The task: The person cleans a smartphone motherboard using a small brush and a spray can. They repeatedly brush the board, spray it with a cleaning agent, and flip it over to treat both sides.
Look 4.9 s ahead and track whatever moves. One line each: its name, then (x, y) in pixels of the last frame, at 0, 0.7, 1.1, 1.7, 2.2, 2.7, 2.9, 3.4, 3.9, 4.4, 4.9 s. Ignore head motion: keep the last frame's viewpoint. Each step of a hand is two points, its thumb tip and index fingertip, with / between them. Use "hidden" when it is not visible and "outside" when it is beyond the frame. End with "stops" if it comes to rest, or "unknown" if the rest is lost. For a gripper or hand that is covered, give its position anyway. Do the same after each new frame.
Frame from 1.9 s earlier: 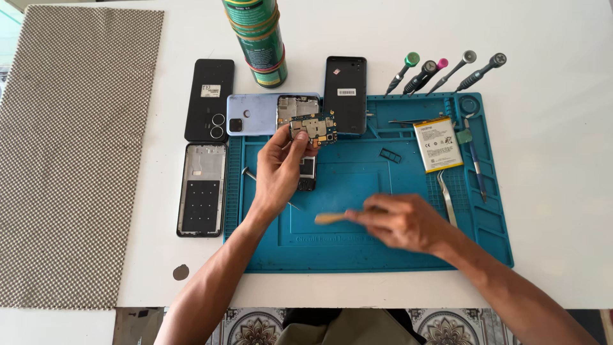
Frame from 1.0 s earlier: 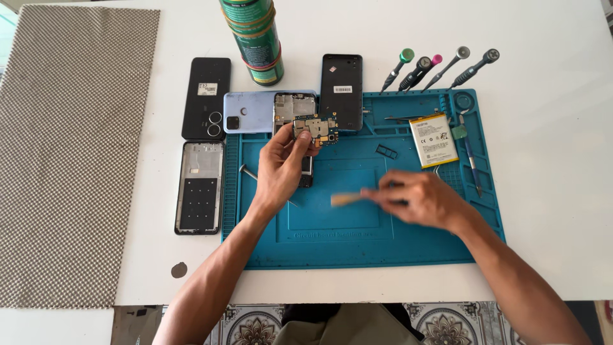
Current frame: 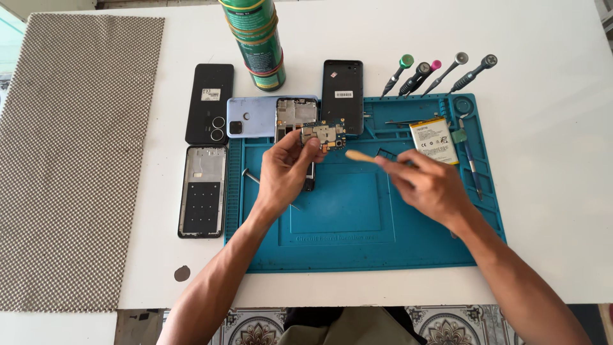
smartphone motherboard: (324, 135) (357, 161) (357, 158) (353, 155) (361, 159) (358, 158) (367, 171) stops
wooden toothbrush: (390, 166) (389, 164) (376, 175) (394, 167) (384, 173) (393, 167) (413, 165) (414, 172) stops
left hand: (315, 142)/(322, 136) (343, 172)/(348, 157) (337, 174)/(347, 154) (332, 169)/(343, 163) (343, 171)/(353, 155) (339, 167)/(351, 158) (347, 177)/(355, 162) (349, 174)/(353, 167) (354, 176)/(354, 167) (359, 171)/(356, 169) (359, 173)/(359, 164)
right hand: (393, 175)/(378, 158) (390, 173)/(376, 156) (381, 185)/(365, 172) (395, 175)/(378, 164) (385, 181)/(369, 172) (392, 174)/(379, 162) (387, 179)/(395, 170) (387, 179)/(384, 178) (385, 180)/(384, 173) (382, 183)/(381, 176) (385, 178)/(385, 174)

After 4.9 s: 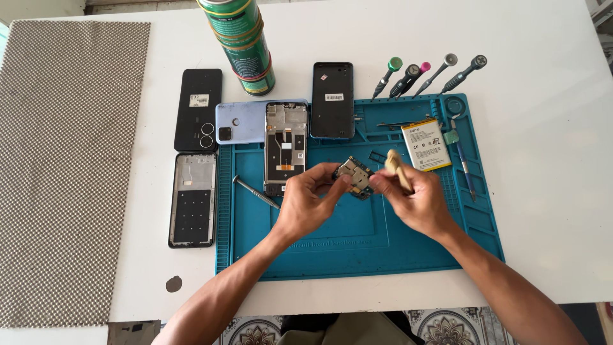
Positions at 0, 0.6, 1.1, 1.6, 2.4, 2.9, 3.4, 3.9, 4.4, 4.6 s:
smartphone motherboard: (355, 178) (354, 180) (356, 182) (353, 186) (305, 141) (333, 159) (337, 165) (356, 179) (364, 175) (365, 174)
wooden toothbrush: (404, 180) (400, 185) (401, 184) (401, 189) (356, 224) (436, 142) (378, 183) (406, 171) (415, 166) (416, 165)
left hand: (349, 179)/(349, 169) (347, 179)/(346, 174) (348, 177)/(350, 161) (337, 169)/(344, 175) (303, 144)/(305, 137) (328, 168)/(325, 151) (331, 172)/(325, 150) (346, 185)/(349, 163) (351, 191)/(352, 165) (350, 188)/(346, 171)
right hand: (376, 182)/(376, 178) (372, 185)/(377, 179) (373, 186)/(374, 181) (371, 190)/(375, 190) (348, 224)/(343, 209) (419, 149)/(435, 145) (378, 190)/(381, 179) (379, 187)/(385, 157) (379, 182)/(380, 163) (380, 182)/(382, 162)

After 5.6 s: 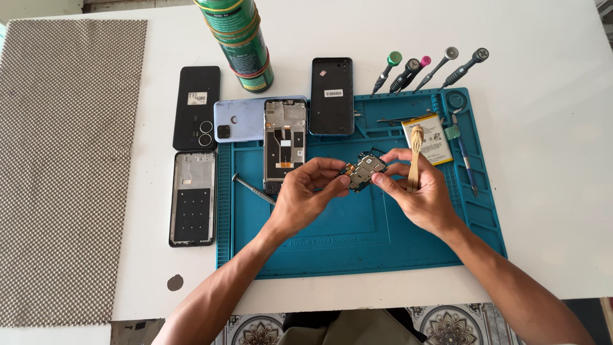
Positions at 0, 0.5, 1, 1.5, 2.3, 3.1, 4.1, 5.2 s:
smartphone motherboard: (364, 170) (346, 169) (345, 167) (347, 182) (332, 181) (300, 154) (305, 147) (309, 151)
wooden toothbrush: (415, 163) (393, 166) (416, 141) (424, 141) (417, 199) stops
green spray can: (239, 41) (239, 41) (239, 41) (239, 41) (239, 41) (425, 37) (402, 225) (400, 219)
left hand: (344, 181)/(344, 168) (343, 181)/(343, 162) (338, 180)/(339, 161) (341, 191)/(344, 161) (333, 189)/(330, 169) (298, 162)/(298, 137) (277, 147)/(302, 129) (285, 149)/(305, 131)
right hand: (379, 179)/(383, 162) (399, 166)/(397, 164) (417, 143)/(423, 142) (424, 149)/(435, 136) (225, 76)/outside (440, 49)/outside (363, 191)/(356, 147) (361, 183)/(359, 140)

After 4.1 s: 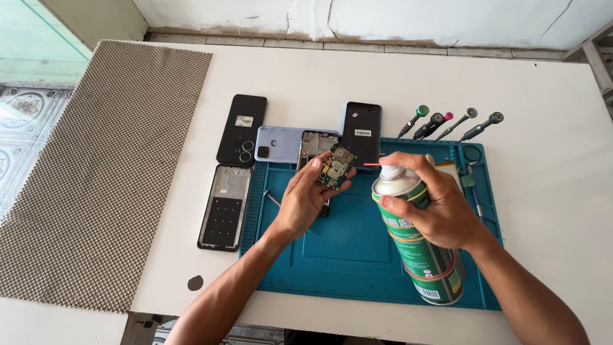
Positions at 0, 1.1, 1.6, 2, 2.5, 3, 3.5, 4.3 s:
smartphone motherboard: (336, 166) (340, 169) (350, 191) (351, 196) (368, 211) (374, 222) (379, 229) (390, 234)
wooden toothbrush: (436, 205) (436, 205) (436, 205) (436, 205) (436, 205) (436, 205) (470, 181) (470, 208)
green spray can: (418, 238) (417, 232) (417, 118) (325, 71) (359, 97) stops
left hand: (314, 161)/(335, 151) (321, 163)/(338, 153) (351, 197)/(353, 177) (354, 200)/(356, 182) (367, 211)/(367, 200) (375, 226)/(374, 210) (382, 231)/(372, 205) (383, 235)/(372, 219)
right hand: (386, 204)/(384, 166) (385, 197)/(387, 162) (411, 96)/(483, 30) (303, 54)/(343, 1) (342, 80)/(382, 30) (436, 211)/(449, 202) (458, 195)/(461, 195) (441, 247)/(455, 243)

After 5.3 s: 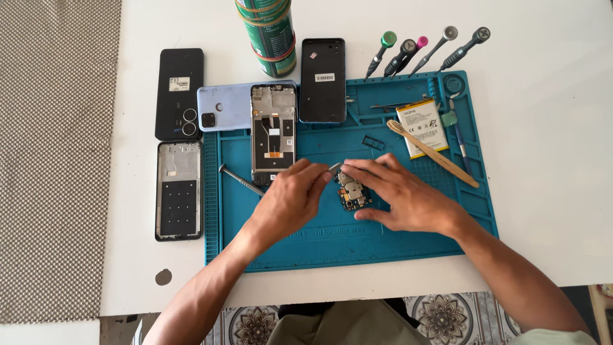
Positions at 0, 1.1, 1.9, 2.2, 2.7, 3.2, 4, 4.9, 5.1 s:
curved metal tweezers: (326, 173) (320, 192) (329, 188) (323, 191) hidden hidden hidden hidden hidden
left hand: (329, 176)/(330, 170) (322, 203)/(333, 177) (332, 199)/(339, 175) (323, 205)/(334, 179) (328, 208)/(337, 186) (323, 204)/(336, 182) (328, 208)/(335, 186) (336, 208)/(337, 190) (336, 207)/(338, 187)
right hand: (354, 222)/(343, 170) (337, 211)/(351, 163) (341, 204)/(349, 164) (335, 207)/(358, 174) (337, 205)/(358, 176) (335, 218)/(359, 173) (336, 216)/(359, 176) (340, 212)/(360, 176) (339, 212)/(359, 176)

